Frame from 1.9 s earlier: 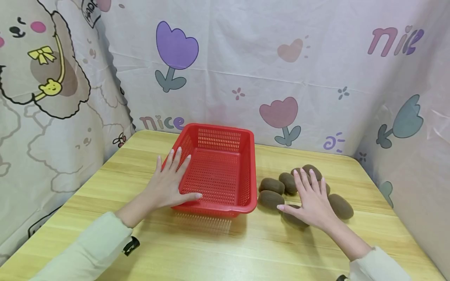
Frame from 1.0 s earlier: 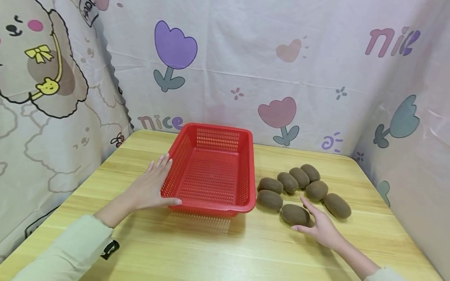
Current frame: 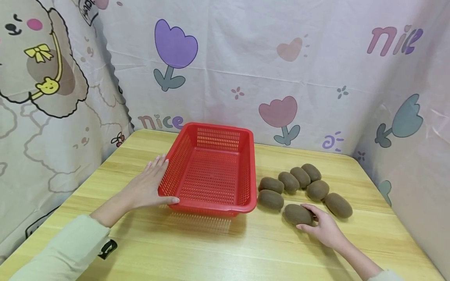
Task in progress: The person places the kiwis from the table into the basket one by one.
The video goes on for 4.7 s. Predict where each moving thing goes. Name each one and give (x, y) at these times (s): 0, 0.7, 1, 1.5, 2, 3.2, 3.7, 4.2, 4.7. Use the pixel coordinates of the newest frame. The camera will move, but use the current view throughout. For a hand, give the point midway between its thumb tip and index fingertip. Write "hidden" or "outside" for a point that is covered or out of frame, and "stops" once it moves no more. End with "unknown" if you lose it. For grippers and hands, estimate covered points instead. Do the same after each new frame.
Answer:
brown kiwi: (298, 215) (300, 199) (298, 196) (290, 189) (270, 174) (217, 195) (219, 199) stops
right hand: (296, 217) (299, 202) (297, 198) (289, 192) (267, 176) (213, 200) (222, 179) (260, 187) (267, 198)

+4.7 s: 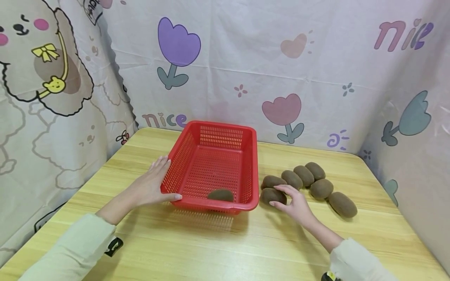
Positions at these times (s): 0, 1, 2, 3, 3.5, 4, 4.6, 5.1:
brown kiwi: (273, 197) (273, 198) (273, 198) (275, 176) (265, 163) (243, 160) (223, 175) (222, 183)
right hand: (269, 197) (269, 200) (269, 201) (273, 178) (263, 165) (238, 161) (217, 179) (215, 177)

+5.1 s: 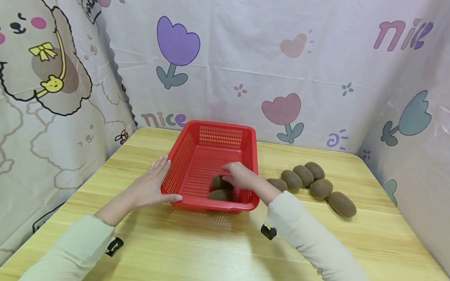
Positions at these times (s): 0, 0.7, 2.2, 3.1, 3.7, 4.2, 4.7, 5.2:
brown kiwi: (276, 184) (276, 184) (272, 187) (276, 176) (266, 161) (242, 156) (216, 164) (194, 184)
right hand: (215, 177) (248, 163) (269, 188) (273, 176) (262, 161) (236, 155) (208, 165) (186, 185)

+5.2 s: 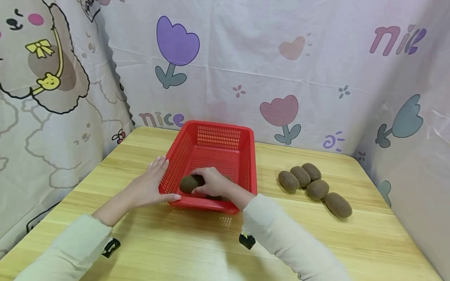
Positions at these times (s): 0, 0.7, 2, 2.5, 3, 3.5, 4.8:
brown kiwi: (193, 184) (190, 193) stops
right hand: (184, 185) (183, 186) (246, 166) (275, 170) (285, 176) (284, 179) (284, 174)

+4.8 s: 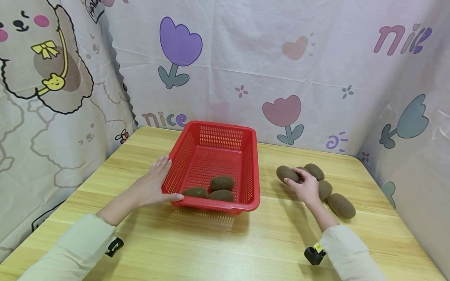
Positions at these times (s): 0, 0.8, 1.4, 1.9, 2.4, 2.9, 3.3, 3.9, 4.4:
brown kiwi: (288, 175) (273, 161) (245, 156) (235, 161) (232, 164) stops
right hand: (287, 175) (271, 161) (241, 156) (228, 161) (224, 167) (225, 166) (240, 155) (265, 159) (282, 165)

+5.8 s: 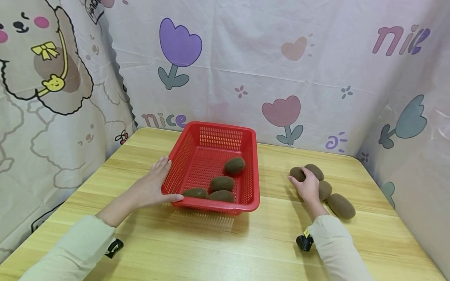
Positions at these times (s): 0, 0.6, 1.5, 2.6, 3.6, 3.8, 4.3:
brown kiwi: (298, 175) (289, 177) (282, 174) (247, 162) (207, 180) stops
right hand: (293, 172) (287, 176) (280, 172) (240, 162) (198, 180) (200, 178) (222, 165)

